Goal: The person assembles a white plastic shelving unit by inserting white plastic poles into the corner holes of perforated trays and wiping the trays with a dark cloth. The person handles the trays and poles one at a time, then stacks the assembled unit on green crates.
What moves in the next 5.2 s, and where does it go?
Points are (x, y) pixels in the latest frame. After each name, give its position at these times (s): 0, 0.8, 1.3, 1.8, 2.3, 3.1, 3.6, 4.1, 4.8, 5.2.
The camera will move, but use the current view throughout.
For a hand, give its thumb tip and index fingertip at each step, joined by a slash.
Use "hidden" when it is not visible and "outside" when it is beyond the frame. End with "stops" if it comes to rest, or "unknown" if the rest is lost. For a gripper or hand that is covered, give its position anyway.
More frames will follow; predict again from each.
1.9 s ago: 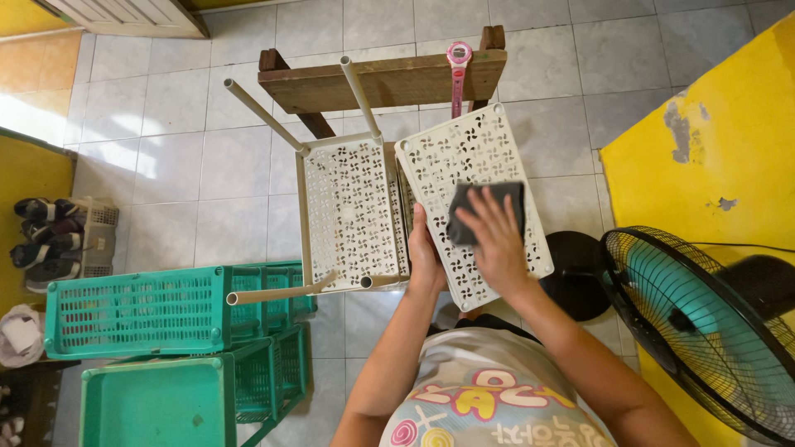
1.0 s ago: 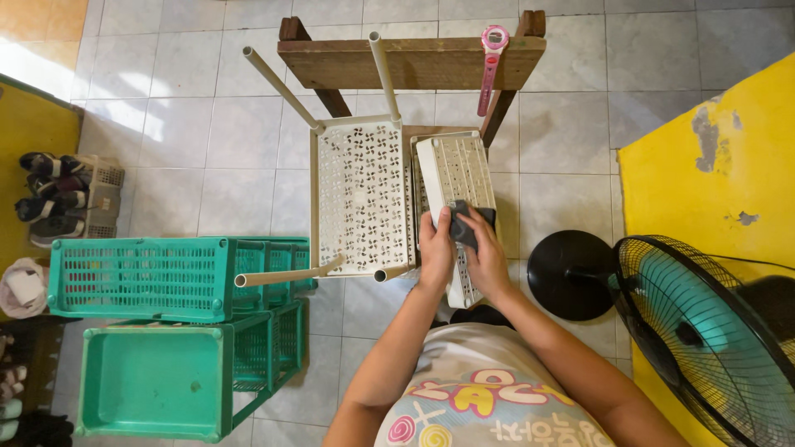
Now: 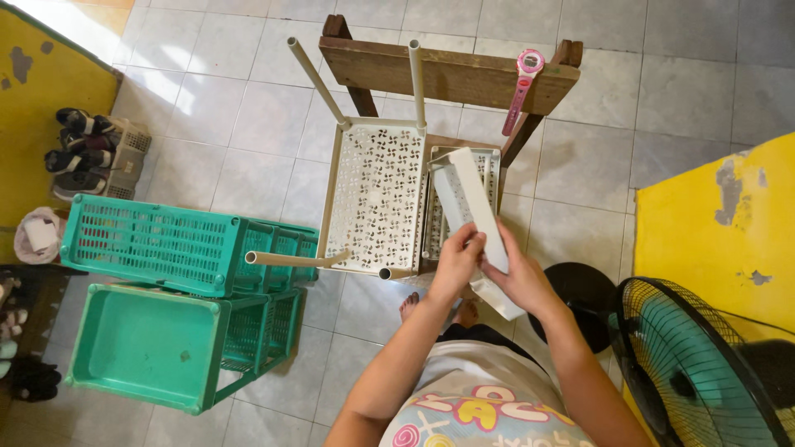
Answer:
white perforated tray: (478, 231) (437, 156) (341, 164) (339, 152) (336, 149) (339, 148) (337, 156) (336, 153) (367, 151) (333, 156)
dark cloth with yellow stripe: (479, 240) (461, 254) stops
left hand: (483, 235)/(488, 229) (232, 245)/(234, 220) (243, 222)/(257, 189) (253, 221)/(258, 178) (248, 222)/(255, 183) (245, 222)/(259, 189) (249, 260)/(207, 235) (232, 68)/(245, 52) (295, 27)/(301, 24) (296, 140)/(259, 84)
right hand: (483, 266)/(498, 221) (510, 180)/(512, 139) (395, 175)/(402, 146) (393, 169)/(401, 140) (397, 233)/(407, 190) (395, 262)/(400, 218) (392, 266)/(391, 219) (450, 109)/(446, 91) (419, 34)/(421, 25) (377, 119)/(396, 79)

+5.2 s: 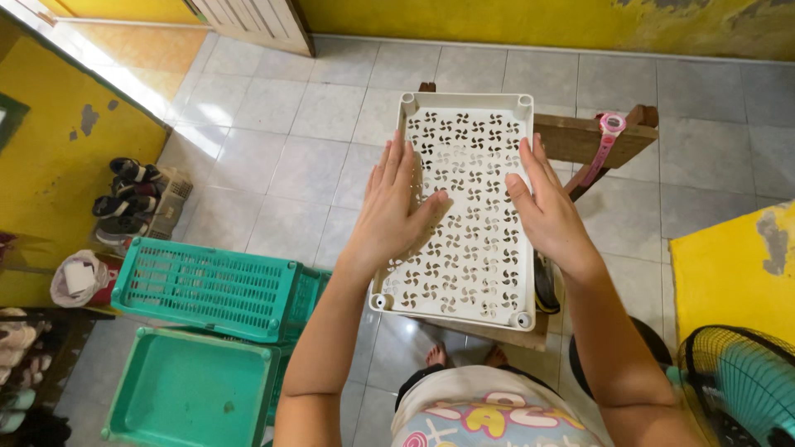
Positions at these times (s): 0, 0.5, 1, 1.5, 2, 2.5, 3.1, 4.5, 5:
white perforated tray: (457, 209) (453, 214) (466, 219) (464, 236) (479, 188) (448, 192) (398, 246) (329, 343) (350, 355)
white shelf base with upright poles: (453, 334) (453, 334) (453, 334) (453, 334) (456, 309) (459, 311) (397, 332) (383, 365) (387, 373)
left hand: (438, 193)/(402, 141) (373, 212)/(366, 174) (380, 289)/(384, 249) (388, 313)/(391, 266) (414, 273)/(414, 259) (409, 301)/(402, 287) (270, 300)/(298, 275) (324, 419)/(328, 404) (338, 431)/(338, 415)
right hand: (514, 175)/(527, 141) (526, 226)/(540, 183) (528, 298)/(536, 243) (535, 331)/(541, 277) (511, 297)/(508, 283) (502, 309)/(499, 293) (466, 317)/(462, 300) (372, 286)/(367, 288) (354, 312)/(351, 318)

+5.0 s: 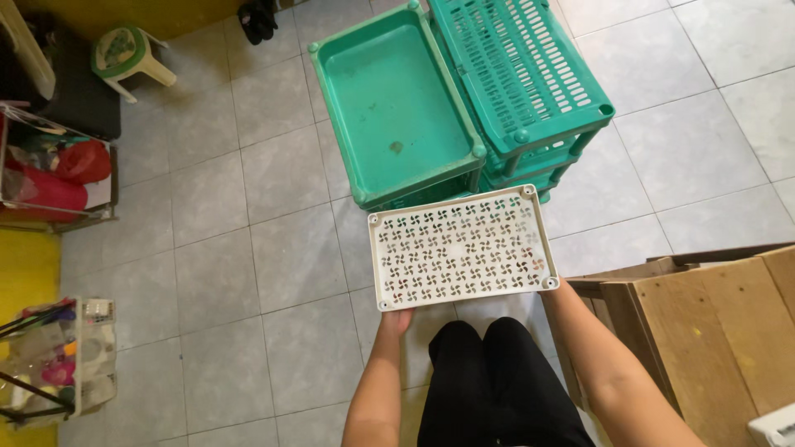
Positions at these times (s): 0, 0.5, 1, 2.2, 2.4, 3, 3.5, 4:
white perforated tray: (461, 250) (448, 257) (444, 259) (462, 268) (466, 276) (475, 290) stops
white shelf base with upright poles: (460, 291) (455, 299) (449, 307) hidden hidden (518, 315) stops
dark cloth with yellow stripe: outside outside outside outside outside outside outside (677, 445)
white perforated tray holding loose poles: (776, 430) (776, 430) (776, 430) (776, 430) (776, 430) outside outside (719, 425)
left hand: (392, 272)/(404, 263) (381, 281)/(393, 269) (382, 284)/(390, 275) (412, 291)/(393, 274) (464, 309)/(457, 292) outside outside (660, 422)/(659, 408)
right hand: (508, 234)/(499, 231) (494, 241)/(485, 241) (496, 245)/(486, 246) (515, 274)/(533, 263) (536, 318)/(546, 310) outside outside outside

